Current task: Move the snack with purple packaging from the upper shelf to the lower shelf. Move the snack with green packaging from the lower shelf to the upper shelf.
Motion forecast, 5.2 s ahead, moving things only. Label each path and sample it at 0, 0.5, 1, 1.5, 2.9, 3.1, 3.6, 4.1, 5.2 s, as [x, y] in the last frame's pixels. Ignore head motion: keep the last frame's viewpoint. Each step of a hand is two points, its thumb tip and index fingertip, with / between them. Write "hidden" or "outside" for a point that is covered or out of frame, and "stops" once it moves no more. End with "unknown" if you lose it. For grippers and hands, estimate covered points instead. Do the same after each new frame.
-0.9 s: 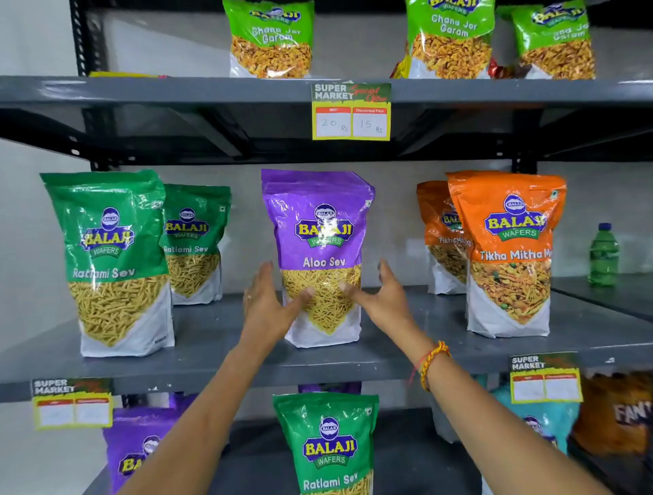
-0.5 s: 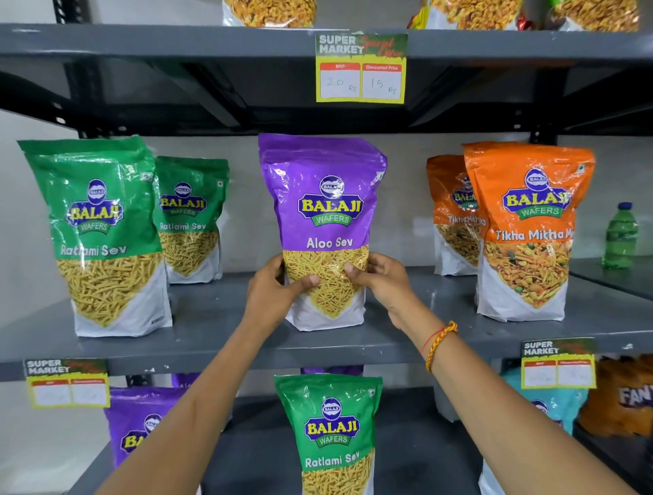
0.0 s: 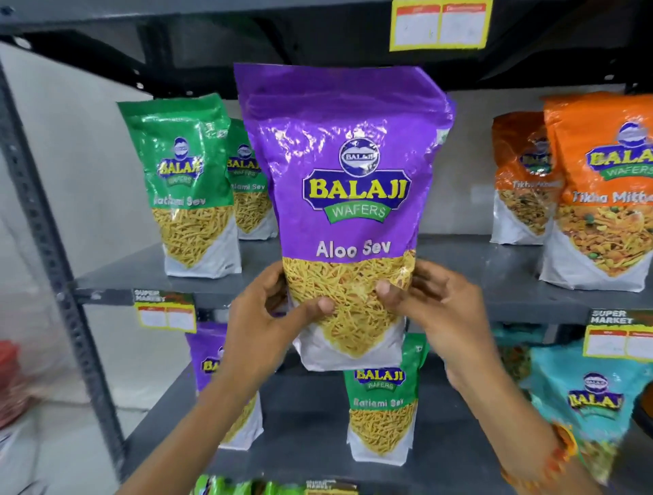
purple Aloo Sev snack bag: [347, 216] [276, 410] [278, 385] [327, 372] stops
green Ratlami Sev snack bag: [383, 398] [383, 398] [383, 398] [383, 398] [427, 254] [412, 185] [384, 197] [383, 192] [378, 192]
left hand: [336, 311]/[321, 272] [286, 470]/[271, 427] [284, 440]/[266, 406] [293, 447]/[276, 424] [400, 336]/[393, 300] [383, 251]/[378, 229] [368, 231]/[361, 222] [378, 253]/[368, 242] [377, 255]/[364, 243]
right hand: [378, 290]/[386, 268] [312, 457]/[322, 431] [301, 430]/[309, 410] [351, 440]/[352, 450] [455, 347]/[466, 315] [433, 262]/[441, 238] [402, 236]/[407, 227] [400, 249]/[409, 239] [401, 255]/[411, 250]

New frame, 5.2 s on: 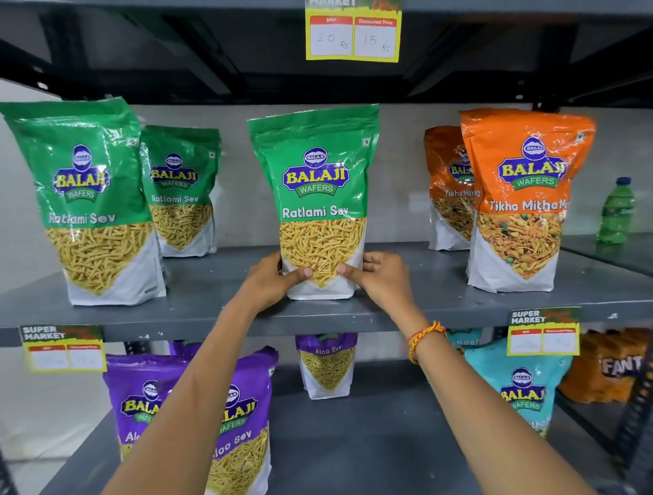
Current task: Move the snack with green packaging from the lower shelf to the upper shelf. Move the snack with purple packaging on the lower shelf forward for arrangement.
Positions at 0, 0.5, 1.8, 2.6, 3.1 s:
purple Aloo Sev snack bag: [243, 429] [243, 429] [330, 396] [332, 401] [334, 408]
left hand: [313, 269]/[302, 257] [282, 283]/[281, 281] [321, 450]/[308, 428] [327, 448]/[310, 425] [328, 454]/[311, 431]
right hand: [336, 267]/[348, 262] [320, 272]/[317, 278] [347, 438]/[348, 419] [347, 445]/[352, 431] [349, 453]/[354, 439]

